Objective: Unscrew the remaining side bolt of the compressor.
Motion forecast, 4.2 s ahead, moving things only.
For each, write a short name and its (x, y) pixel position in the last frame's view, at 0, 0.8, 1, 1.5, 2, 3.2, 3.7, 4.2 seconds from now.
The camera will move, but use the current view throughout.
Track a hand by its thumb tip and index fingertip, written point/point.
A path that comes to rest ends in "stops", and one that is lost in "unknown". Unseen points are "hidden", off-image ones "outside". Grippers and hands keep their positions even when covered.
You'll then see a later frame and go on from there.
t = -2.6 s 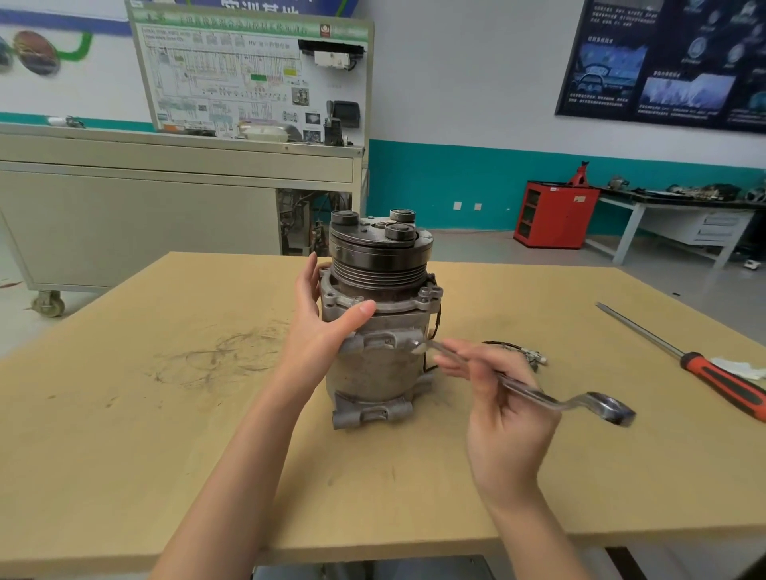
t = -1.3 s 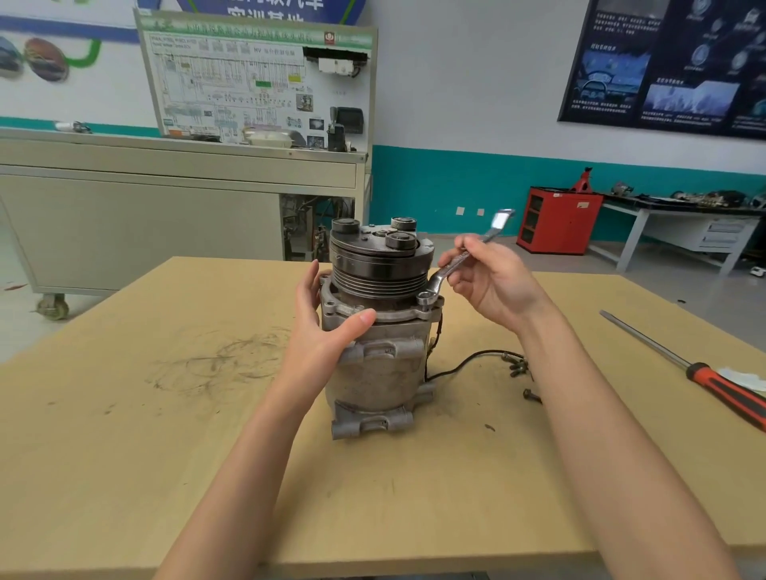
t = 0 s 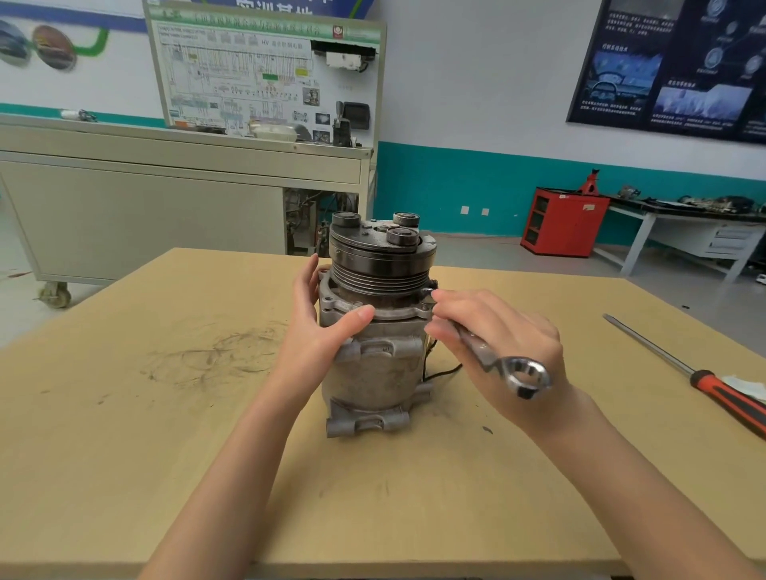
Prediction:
silver offset ring wrench: (476, 346) (457, 258) (517, 228) (450, 338) (464, 269) (537, 290) (495, 236) (449, 323)
right hand: (436, 313)/(444, 304) (460, 239)/(443, 252) (510, 207)/(489, 228) (411, 318)/(430, 307) (468, 254)/(459, 261) (511, 261)/(483, 277) (499, 215)/(477, 232) (414, 309)/(427, 299)

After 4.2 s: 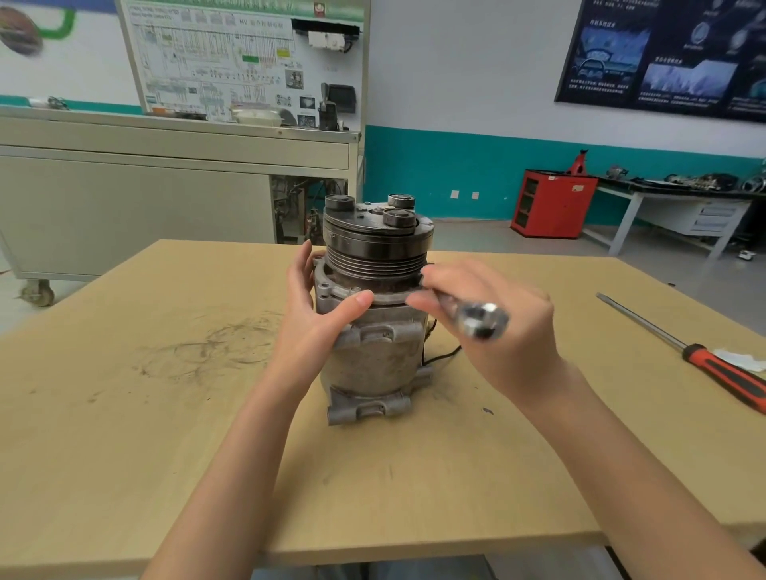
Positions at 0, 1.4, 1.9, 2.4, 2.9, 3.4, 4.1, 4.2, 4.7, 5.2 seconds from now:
silver offset ring wrench: (451, 305) (478, 316) (535, 286) (518, 198) (451, 269) (460, 279) (560, 308) (563, 300) (557, 280) (551, 270)
right hand: (416, 292)/(428, 281) (444, 280)/(437, 273) (500, 254)/(463, 272) (527, 173)/(507, 190) (414, 279)/(427, 286) (415, 277)/(410, 284) (550, 258)/(509, 260) (574, 249)/(522, 254) (568, 243)/(530, 246) (522, 251)/(537, 239)

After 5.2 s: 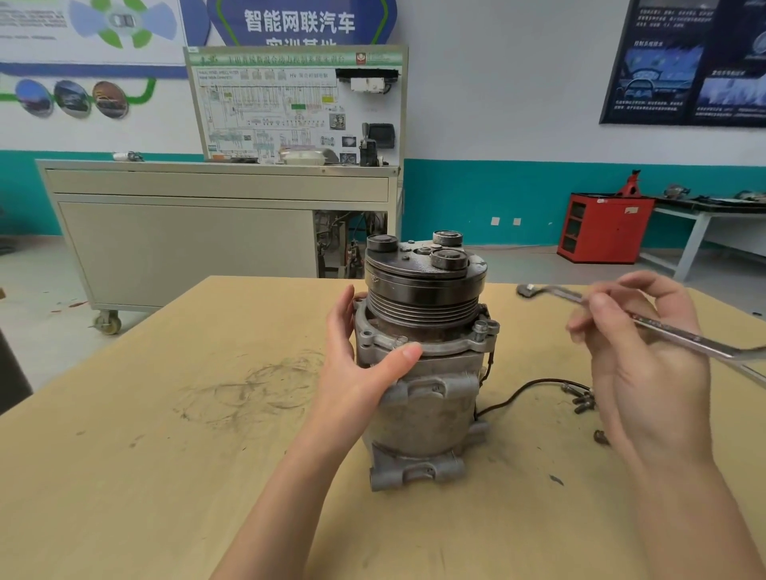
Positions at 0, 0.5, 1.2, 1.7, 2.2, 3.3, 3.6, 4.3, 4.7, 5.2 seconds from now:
silver offset ring wrench: (640, 322) (627, 322) (618, 347) (628, 326) (621, 337) (616, 300) (586, 354) (610, 398) (615, 314) (643, 293)
right hand: (600, 298)/(618, 283) (678, 290)/(625, 294) (627, 297)/(603, 319) (600, 296)/(601, 283) (541, 311)/(556, 290) (567, 275)/(548, 285) (505, 323)/(513, 303) (544, 341)/(513, 329) (577, 294)/(542, 299) (590, 270)/(559, 279)

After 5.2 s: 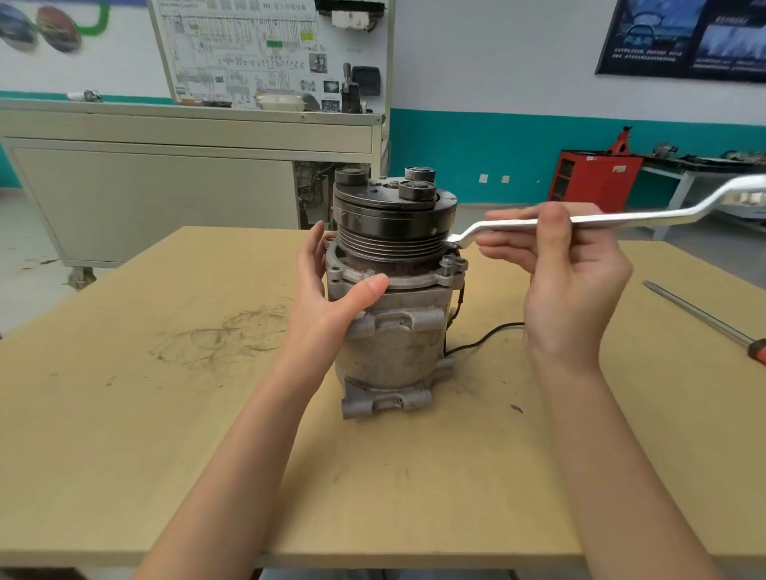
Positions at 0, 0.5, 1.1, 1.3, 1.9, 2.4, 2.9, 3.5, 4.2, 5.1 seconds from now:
silver offset ring wrench: (598, 220) (564, 283) (551, 236) (512, 234) (556, 302) (536, 222) (593, 209) (541, 231) (581, 254) (581, 210)
right hand: (551, 199)/(521, 208) (501, 244)/(490, 232) (528, 219)/(506, 226) (511, 215)/(488, 223) (492, 257)/(470, 251) (514, 213)/(495, 223) (554, 189)/(529, 206) (521, 219)/(501, 229) (528, 225)/(494, 225) (562, 191)/(526, 204)

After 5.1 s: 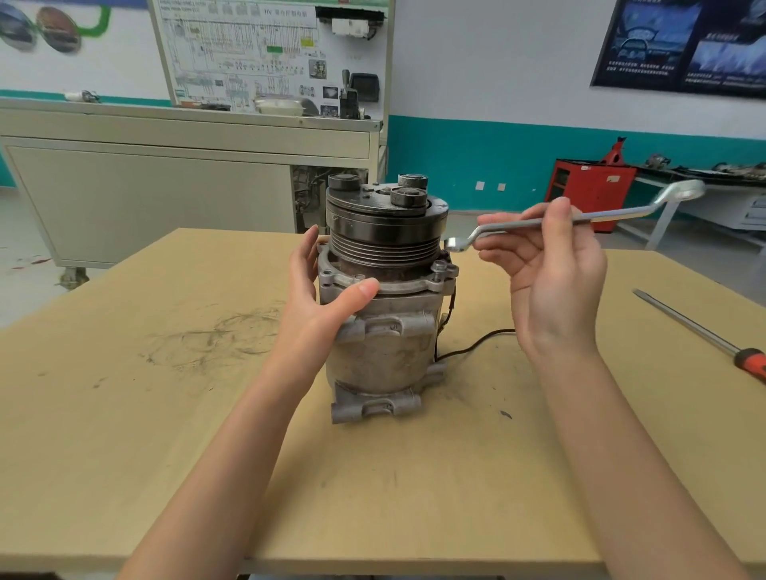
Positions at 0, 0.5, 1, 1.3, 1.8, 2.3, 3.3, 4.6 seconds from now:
silver offset ring wrench: (570, 219) (569, 261) (569, 229) (488, 269) (564, 230) (531, 321) (563, 237) (533, 238)
metal compressor with black pulley: (384, 299) (384, 299) (384, 299) (384, 299) (380, 300) (368, 298) stops
dark hex bolt: (438, 269) (436, 267) (439, 269) (438, 269) (514, 258) (520, 353) (495, 347) (495, 347)
left hand: (377, 285)/(323, 220) (378, 285)/(324, 221) (377, 285)/(324, 219) (377, 285)/(325, 219) (399, 282)/(308, 216) (407, 285)/(289, 217) (412, 292)/(306, 190) (406, 287)/(304, 198)
right hand: (552, 200)/(516, 212) (529, 227)/(500, 243) (564, 208)/(538, 219) (438, 270)/(441, 266) (518, 242)/(515, 251) (522, 346)/(532, 342) (545, 216)/(501, 227) (530, 215)/(489, 236)

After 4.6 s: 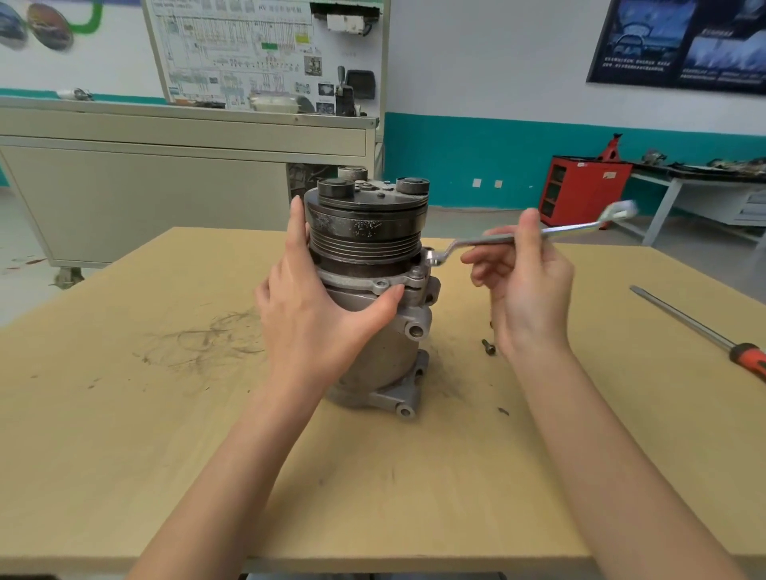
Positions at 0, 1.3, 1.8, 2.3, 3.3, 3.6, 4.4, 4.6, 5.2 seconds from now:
silver offset ring wrench: (529, 234) (537, 294) (546, 224) (544, 286) (549, 264) (544, 275) (538, 279) (539, 252) (545, 268)
right hand: (526, 211)/(485, 233) (488, 251)/(455, 259) (523, 200)/(474, 219) (495, 243)/(465, 249) (499, 235)/(465, 245) (492, 234)/(460, 251) (483, 242)/(455, 249) (504, 224)/(467, 243) (474, 236)/(449, 235)

